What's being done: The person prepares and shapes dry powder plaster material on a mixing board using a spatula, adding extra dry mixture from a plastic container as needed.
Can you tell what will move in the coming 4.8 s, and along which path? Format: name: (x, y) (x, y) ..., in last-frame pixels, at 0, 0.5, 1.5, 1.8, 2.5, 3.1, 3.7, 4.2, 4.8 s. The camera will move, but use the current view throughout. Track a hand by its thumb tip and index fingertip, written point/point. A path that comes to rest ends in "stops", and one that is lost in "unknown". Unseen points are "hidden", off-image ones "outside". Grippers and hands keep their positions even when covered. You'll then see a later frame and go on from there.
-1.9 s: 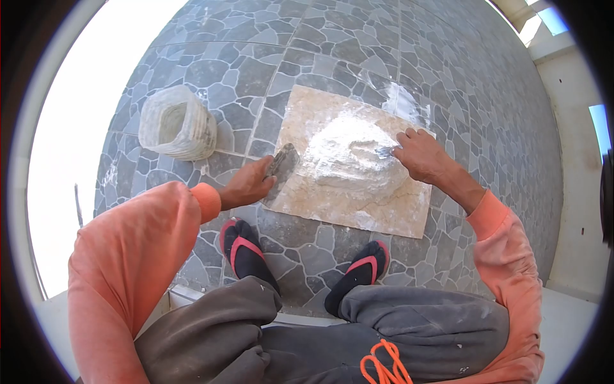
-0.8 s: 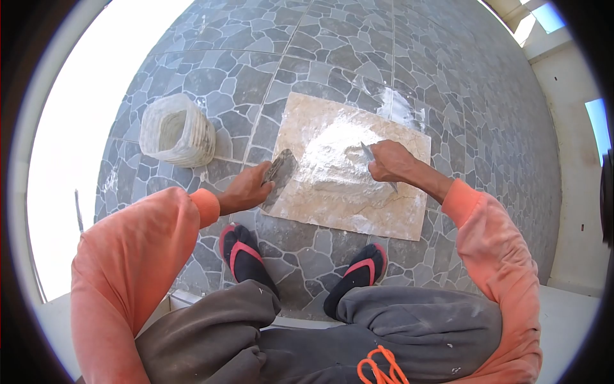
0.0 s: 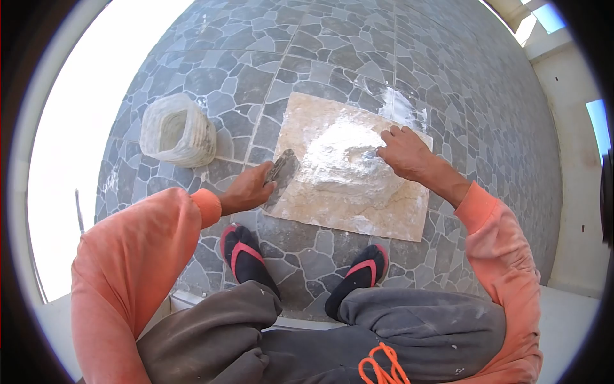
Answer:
dark metal scraper: (380, 154) (385, 165) (392, 153) (406, 164) (399, 172) (394, 172) (389, 157) stops
plaster-stained metal scraper: (282, 176) (280, 176) (280, 186) (283, 203) (282, 207) (277, 213) stops
left hand: (274, 184)/(271, 170) (271, 185)/(268, 169) (269, 195)/(268, 182) (269, 210)/(273, 198) (264, 208)/(268, 196) (257, 208)/(261, 190) (182, 162)/(171, 135) (169, 162)/(156, 149) (163, 161)/(160, 153)
right hand: (389, 156)/(390, 158) (402, 164)/(405, 167) (409, 155)/(408, 152) (409, 156)/(414, 153) (400, 158)/(404, 156) (393, 158)/(397, 157) (395, 151)/(397, 148) (395, 156)/(397, 151) (400, 158)/(399, 152)

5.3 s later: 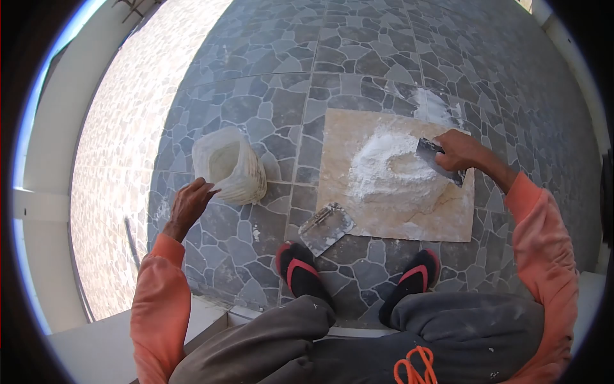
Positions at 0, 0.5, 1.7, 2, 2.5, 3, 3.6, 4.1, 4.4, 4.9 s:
dark metal scraper: (435, 161) (439, 160) (469, 152) stops
translucent plastic container: (228, 167) (251, 183) (373, 167) (379, 167) (383, 167) stops
left hand: (215, 193)/(212, 188) (229, 208)/(229, 202) (342, 182)/(346, 173) (350, 175)/(355, 172) (361, 179)/(358, 171) (364, 182)/(361, 170) (362, 185)/(360, 172) (362, 186)/(358, 172) (366, 185)/(360, 172) (367, 185)/(360, 172)
right hand: (443, 157)/(441, 151) (448, 154)/(445, 148) (479, 151)/(477, 147) stops

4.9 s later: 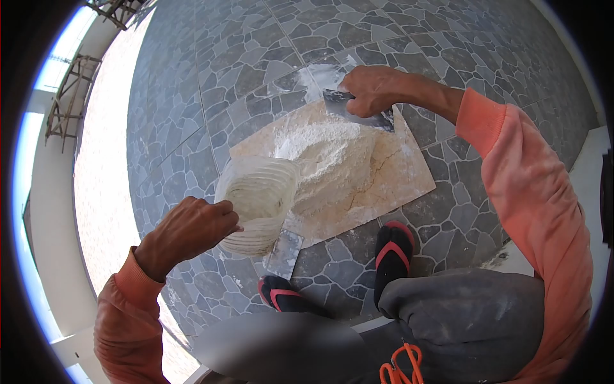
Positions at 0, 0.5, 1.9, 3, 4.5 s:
translucent plastic container: (256, 204) (257, 204) (258, 204) hidden (196, 205)

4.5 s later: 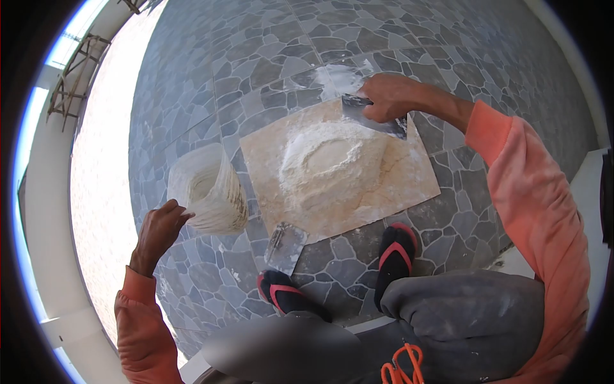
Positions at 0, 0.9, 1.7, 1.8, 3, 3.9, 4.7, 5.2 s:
dark metal scraper: (368, 116) (358, 108) (361, 83) (357, 87) (361, 153) stops
translucent plastic container: (207, 189) (172, 260) (166, 285) stops
left hand: (189, 217)/(184, 215) (167, 285)/(163, 288) (104, 227)/(99, 226) (92, 176)/(87, 178) (175, 153)/(173, 151) stops
right hand: (375, 111)/(377, 104) (364, 100)/(365, 94) (358, 69)/(360, 64) (356, 72)/(356, 66) (374, 147)/(371, 140) stops

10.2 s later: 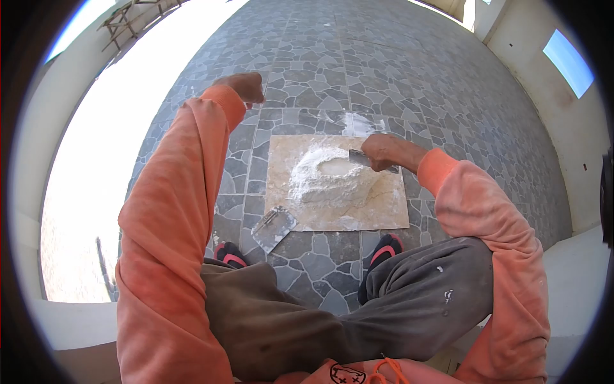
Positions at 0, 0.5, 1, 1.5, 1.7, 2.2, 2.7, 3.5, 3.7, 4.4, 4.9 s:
dark metal scraper: (363, 159) (362, 159) (331, 135) (305, 146) (303, 157) (305, 166) (314, 167) (354, 147) (353, 148) (332, 150) (335, 140)
left hand: (260, 98)/(254, 97) (259, 98)/(253, 98) (236, 97)/(230, 96) (227, 151)/(226, 153) (227, 159)/(227, 160) (230, 164)/(231, 164) (225, 165)/(226, 166) (235, 170)/(233, 168) (238, 170)/(236, 169) (237, 166)/(238, 168) (240, 170)/(238, 167)
right hand: (379, 160)/(378, 159) (377, 160)/(378, 159) (351, 131)/(348, 131) (321, 141)/(317, 142) (317, 150)/(312, 152) (320, 157)/(318, 159) (327, 157)/(327, 158) (364, 148)/(365, 146) (363, 151)/(364, 149) (345, 150)/(343, 150) (348, 140)/(347, 140)

